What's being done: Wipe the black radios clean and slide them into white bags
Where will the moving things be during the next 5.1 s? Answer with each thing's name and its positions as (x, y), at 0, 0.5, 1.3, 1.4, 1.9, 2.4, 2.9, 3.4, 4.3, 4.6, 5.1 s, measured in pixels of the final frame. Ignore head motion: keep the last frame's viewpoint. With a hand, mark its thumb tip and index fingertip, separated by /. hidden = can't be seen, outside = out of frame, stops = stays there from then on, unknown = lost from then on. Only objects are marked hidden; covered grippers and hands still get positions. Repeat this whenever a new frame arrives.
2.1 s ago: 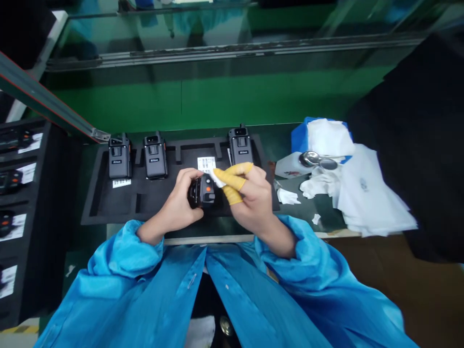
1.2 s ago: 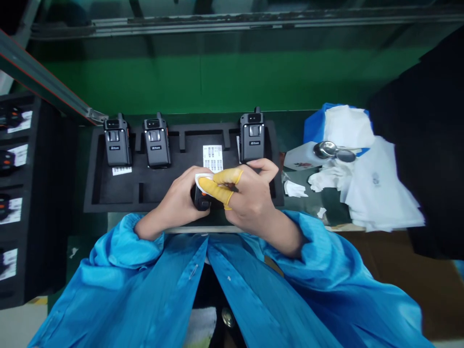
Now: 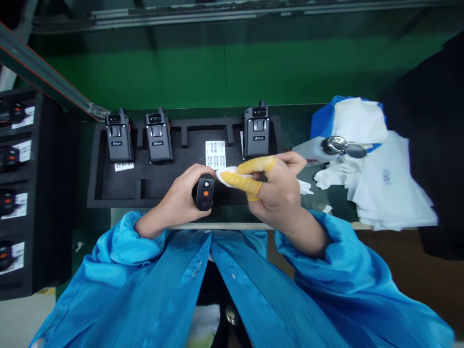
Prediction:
black radio with belt clip: (204, 192) (196, 167) (208, 128) (209, 124) stops
black radio with belt clip: (257, 132) (257, 132) (257, 132) (257, 132) (256, 132) (246, 164) (249, 169) (248, 170) (247, 169) stops
small white cleaning wipe: (224, 176) (238, 164) (255, 167) (255, 167) (258, 166) (297, 148) (256, 160) (257, 152) (259, 153) (273, 149) (267, 152)
left hand: (205, 199)/(216, 179) (211, 178)/(206, 148) (251, 111)/(227, 88) (269, 117)/(245, 84) (267, 127)/(257, 75) (244, 179)/(263, 142) (246, 180)/(268, 152) (246, 178)/(271, 152) (246, 179)/(266, 151) (246, 179)/(265, 151) (251, 179)/(265, 151)
right hand: (242, 181)/(222, 181) (256, 174)/(235, 168) (269, 181)/(251, 171) (269, 182)/(251, 171) (270, 177)/(253, 166) (305, 158)/(294, 146) (281, 168)/(251, 162) (280, 160)/(252, 158) (279, 163)/(258, 165) (287, 159)/(265, 155) (290, 165)/(271, 181)

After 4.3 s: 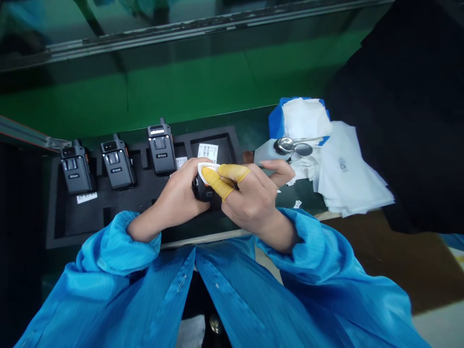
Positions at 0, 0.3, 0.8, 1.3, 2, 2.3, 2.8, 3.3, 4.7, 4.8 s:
black radio with belt clip: (203, 186) (203, 182) (204, 183) (201, 186) (208, 149) stops
small white cleaning wipe: (205, 171) (217, 166) (209, 170) (200, 174) (302, 138) (281, 144) (222, 125) (203, 133) (208, 135) (211, 135)
left hand: (203, 195)/(213, 168) (202, 196)/(211, 168) (208, 195)/(212, 168) (207, 195)/(212, 169) (222, 143)/(202, 111) (221, 139)/(202, 120) (222, 203)/(215, 173) (218, 197)/(215, 173) (213, 195)/(217, 176) (213, 195)/(217, 176)
right hand: (223, 179)/(208, 182) (230, 174)/(213, 172) (228, 181)/(219, 197) (223, 180)/(210, 188) (312, 151)/(297, 146) (296, 154)/(284, 156) (236, 130)/(225, 130) (215, 130)/(215, 143) (217, 132)/(212, 146) (221, 133)/(214, 145)

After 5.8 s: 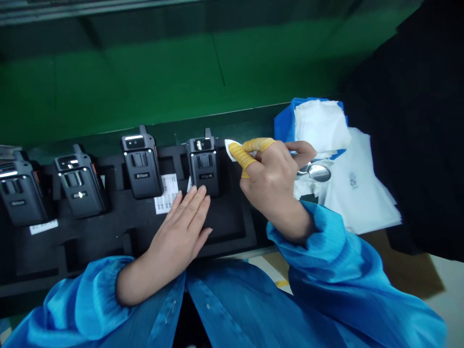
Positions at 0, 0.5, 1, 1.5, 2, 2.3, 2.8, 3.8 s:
small white cleaning wipe: (231, 148) (208, 173) (214, 173) (207, 179) (193, 143) (137, 138) (163, 140) (131, 143)
left hand: (206, 225)/(212, 200) (210, 227)/(212, 202) (209, 226)/(212, 201) (207, 226)/(211, 201) (167, 227)/(165, 200) (159, 225)/(157, 201) stops
right hand: (245, 158)/(234, 167) (216, 179)/(217, 190) (228, 182)/(222, 190) (220, 186)/(218, 193) (211, 153)/(196, 148) (149, 139)/(152, 147) (173, 141)/(176, 150) (144, 145)/(151, 155)

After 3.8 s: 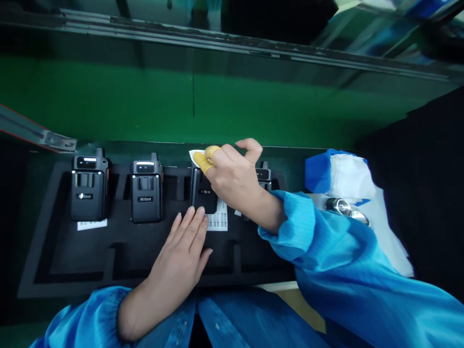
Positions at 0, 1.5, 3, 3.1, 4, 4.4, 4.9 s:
small white cleaning wipe: (195, 157) (201, 194) (344, 205) (339, 185) (147, 174) (138, 168) (151, 165)
right hand: (211, 162)/(207, 171) (215, 201)/(210, 205) (375, 220)/(343, 208) (356, 208)/(327, 195) (159, 173)/(161, 179) (148, 168)/(154, 175) (161, 166)/(166, 171)

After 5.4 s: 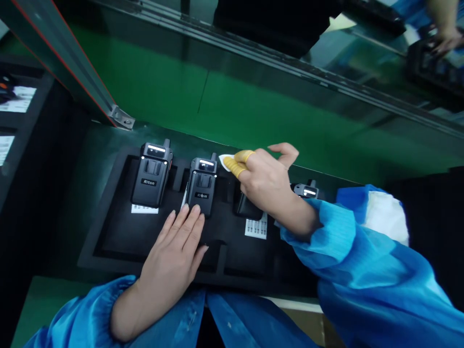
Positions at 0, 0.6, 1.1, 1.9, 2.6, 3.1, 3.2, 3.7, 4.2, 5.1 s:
small white cleaning wipe: (225, 161) (226, 163) (202, 195) (224, 171) (150, 154) (149, 145) (160, 146) (149, 145) (149, 148) (163, 156)
left hand: (202, 240)/(204, 215) (202, 241)/(205, 215) (201, 242)/(204, 219) (196, 245)/(203, 220) (159, 227)/(153, 204) stops
right hand: (237, 164)/(231, 173) (240, 169)/(229, 173) (215, 199)/(212, 204) (239, 179)/(225, 176) (156, 152)/(164, 164) (158, 147)/(163, 157) (170, 149)/(174, 162) (162, 143)/(167, 156) (156, 143)/(164, 158) (172, 156)/(177, 165)

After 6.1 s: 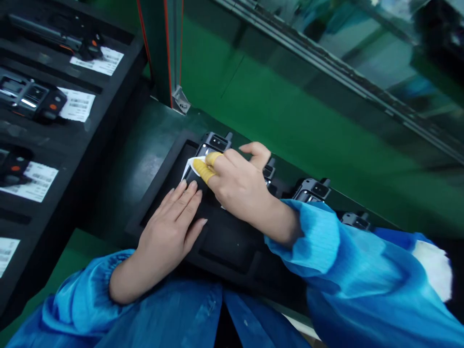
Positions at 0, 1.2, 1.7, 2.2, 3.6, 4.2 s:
small white cleaning wipe: (194, 165) (316, 208) outside hidden hidden hidden
small white cleaning wipe: hidden hidden (361, 308) (363, 308) (408, 237) (409, 232)
right hand: (212, 169)/(208, 177) (347, 229)/(317, 215) outside (348, 307)/(330, 291) (384, 240)/(350, 236) (387, 235)/(355, 231)

